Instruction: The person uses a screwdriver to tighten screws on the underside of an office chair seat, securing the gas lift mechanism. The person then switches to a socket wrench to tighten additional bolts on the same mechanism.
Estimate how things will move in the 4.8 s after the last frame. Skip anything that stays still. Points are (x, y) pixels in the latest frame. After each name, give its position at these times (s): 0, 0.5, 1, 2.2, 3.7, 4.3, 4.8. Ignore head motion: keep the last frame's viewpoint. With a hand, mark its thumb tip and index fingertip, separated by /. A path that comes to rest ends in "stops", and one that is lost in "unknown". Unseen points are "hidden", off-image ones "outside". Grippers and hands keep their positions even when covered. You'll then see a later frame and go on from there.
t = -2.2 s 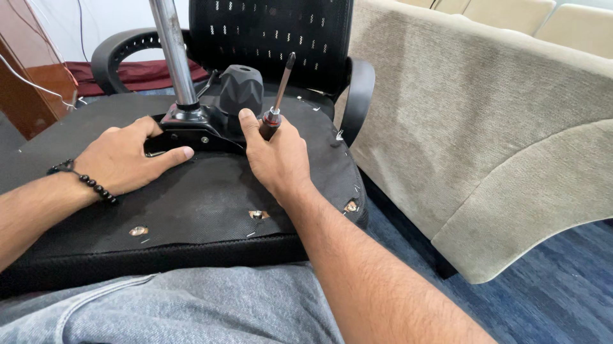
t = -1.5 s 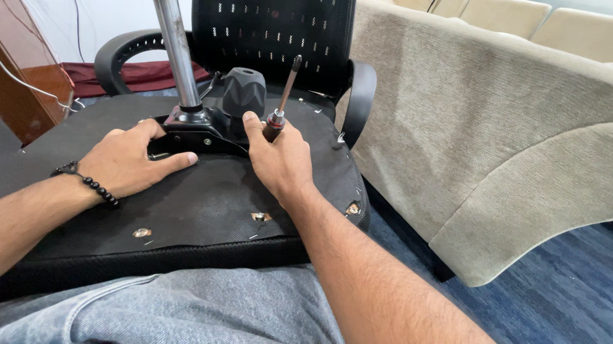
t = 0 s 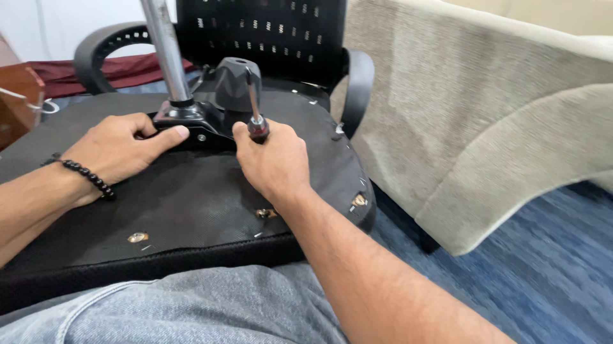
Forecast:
screwdriver with dark red and black handle: (258, 123) (258, 127) (243, 119) (196, 174) (164, 189) (163, 186) (166, 182)
left hand: (181, 134)/(155, 156) (179, 123)/(153, 163) (187, 137)/(156, 131) (178, 166)/(162, 159) (117, 162)/(115, 159) (118, 173)/(124, 161) (129, 166)/(127, 160)
right hand: (238, 125)/(247, 147) (241, 128)/(248, 149) (220, 113)/(240, 149) (193, 191)/(214, 180) (172, 207)/(179, 204) (168, 198)/(183, 199) (167, 195)/(184, 196)

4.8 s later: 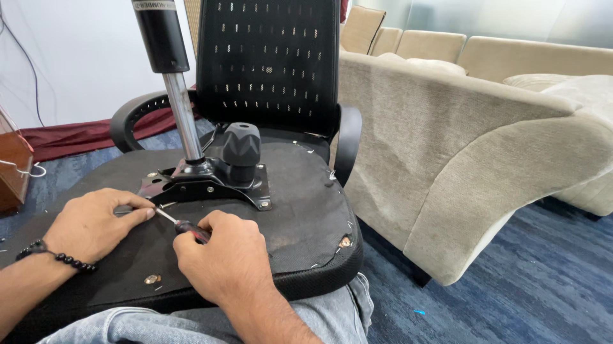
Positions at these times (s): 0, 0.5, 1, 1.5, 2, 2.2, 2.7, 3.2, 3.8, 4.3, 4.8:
screwdriver with dark red and black handle: (183, 226) (180, 228) (173, 231) (163, 233) (157, 221) (157, 228) (164, 225) (160, 230) (155, 242) (125, 190) (143, 191)
small metal screw: (155, 208) (150, 209) (154, 209) (153, 208) (154, 205) hidden hidden hidden hidden (120, 221) hidden
left hand: (150, 213)/(149, 208) (145, 209)/(146, 203) (146, 209)/(147, 203) (149, 216)/(149, 203) (148, 220)/(148, 202) (150, 224)/(152, 205) (160, 230)/(161, 209) (159, 232)/(164, 207) (152, 230)/(162, 218) (136, 216)/(131, 217) (136, 217)/(134, 216)
right hand: (184, 236)/(198, 237) (184, 238)/(197, 238) (175, 248)/(191, 246) (156, 250)/(200, 225) (162, 232)/(155, 256) (142, 244)/(180, 243) (155, 237)/(180, 242) (157, 244)/(182, 248) (134, 271)/(163, 236) (124, 212)/(143, 192) (129, 210)/(151, 191)

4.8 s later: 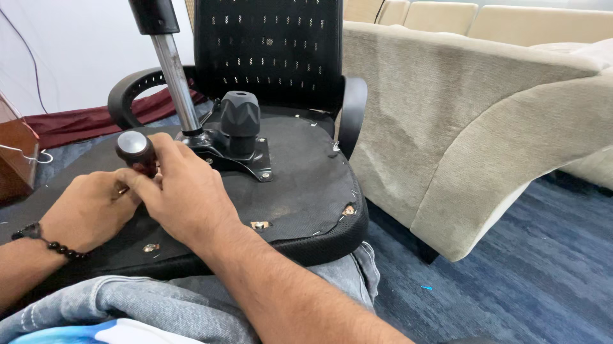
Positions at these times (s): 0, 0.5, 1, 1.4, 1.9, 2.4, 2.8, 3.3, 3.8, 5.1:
screwdriver with dark red and black handle: (140, 157) (135, 159) (137, 161) (149, 167) (137, 167) (114, 157) (131, 169) (144, 171) (148, 177) (118, 198)
left hand: (137, 188)/(136, 188) (141, 189)/(142, 187) (144, 191)/(139, 195) (140, 194)/(140, 193) (138, 196)/(136, 198) (139, 202)/(141, 196) (136, 200)/(135, 200) (146, 191)/(142, 181) (142, 191)/(136, 187) (138, 212)/(129, 205)
right hand: (127, 175)/(149, 158) (132, 176)/(143, 152) (131, 181)/(145, 157) (128, 183)/(161, 172) (133, 186)/(151, 167) (127, 192)/(129, 135) (124, 187)/(148, 167) (126, 185)/(153, 163) (130, 185)/(156, 169) (104, 214)/(143, 194)

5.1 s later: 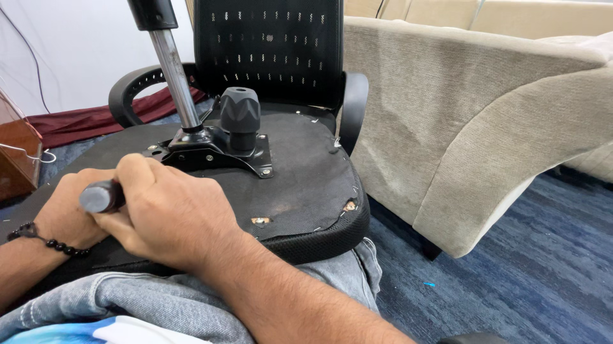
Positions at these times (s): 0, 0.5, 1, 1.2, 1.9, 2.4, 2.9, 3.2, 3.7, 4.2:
screwdriver with dark red and black handle: (107, 196) (98, 212) (109, 197) (112, 195) (122, 191) (127, 179) (101, 192) (114, 189) (120, 176) (110, 210)
left hand: (133, 211)/(124, 204) (135, 209)/(134, 194) (139, 199)/(137, 185) (139, 196)/(137, 182) (145, 200)/(139, 193) (140, 194)/(138, 187) (132, 198)/(119, 196) (136, 199)/(130, 191) (125, 188)/(125, 182) (140, 200)/(140, 188)
right hand: (93, 212)/(134, 191) (93, 232)/(107, 190) (78, 202)/(125, 190) (81, 203)/(127, 181) (83, 199)/(133, 184) (104, 187)/(135, 169) (120, 207)/(103, 169) (68, 205)/(104, 175) (92, 187)/(118, 156) (110, 218)/(108, 209)

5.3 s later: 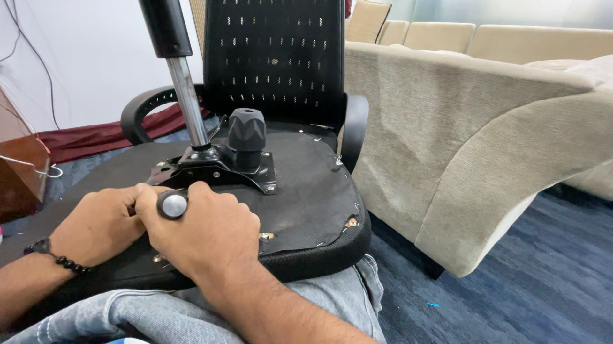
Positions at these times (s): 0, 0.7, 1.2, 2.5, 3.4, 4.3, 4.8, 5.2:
screwdriver with dark red and black handle: (171, 204) (155, 221) (136, 211) hidden (170, 216) (164, 222) (187, 223) (182, 219)
left hand: (159, 210)/(169, 194) (164, 213)/(163, 200) (158, 229)/(166, 211) (162, 214)/(166, 209) (165, 220)/(171, 198) (167, 217)/(168, 200) (166, 210)/(168, 206) (166, 208)/(171, 202)
right hand: (138, 198)/(189, 212) (143, 237)/(164, 207) (120, 233)/(153, 190) (156, 220)/(174, 209) (159, 257)/(162, 231) (151, 266)/(154, 243) (161, 206)/(202, 220) (155, 211)/(194, 243)

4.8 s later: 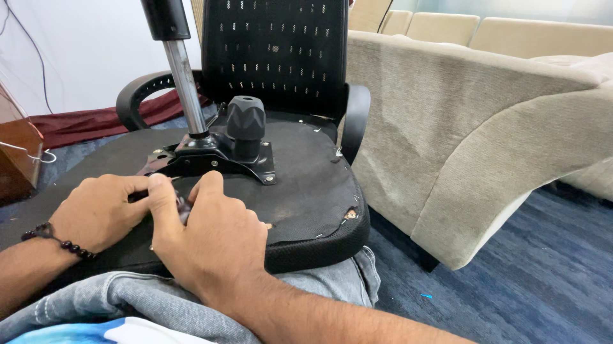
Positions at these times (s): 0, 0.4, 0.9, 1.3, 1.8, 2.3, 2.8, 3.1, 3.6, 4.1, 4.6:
screwdriver with dark red and black handle: (182, 206) (177, 202) (157, 201) (159, 200) (162, 198) (157, 204) (160, 202) (160, 200) (157, 205) (163, 200) (164, 204)
left hand: (160, 195)/(162, 192) (159, 193)/(164, 187) (162, 199)/(163, 186) (162, 209)/(163, 186) (160, 206)/(164, 188) (155, 208)/(168, 186) (157, 218)/(165, 186) (153, 206)/(160, 186) (160, 207)/(169, 187) (157, 202)/(166, 183) (160, 215)/(169, 188)
right hand: (154, 188)/(197, 204) (149, 193)/(189, 227) (138, 227)/(183, 232) (139, 253)/(166, 225) (154, 252)/(160, 212) (153, 261)/(146, 221) (120, 249)/(151, 210) (145, 240)/(151, 184) (134, 239)/(128, 177) (151, 238)/(138, 170) (125, 233)/(156, 227)

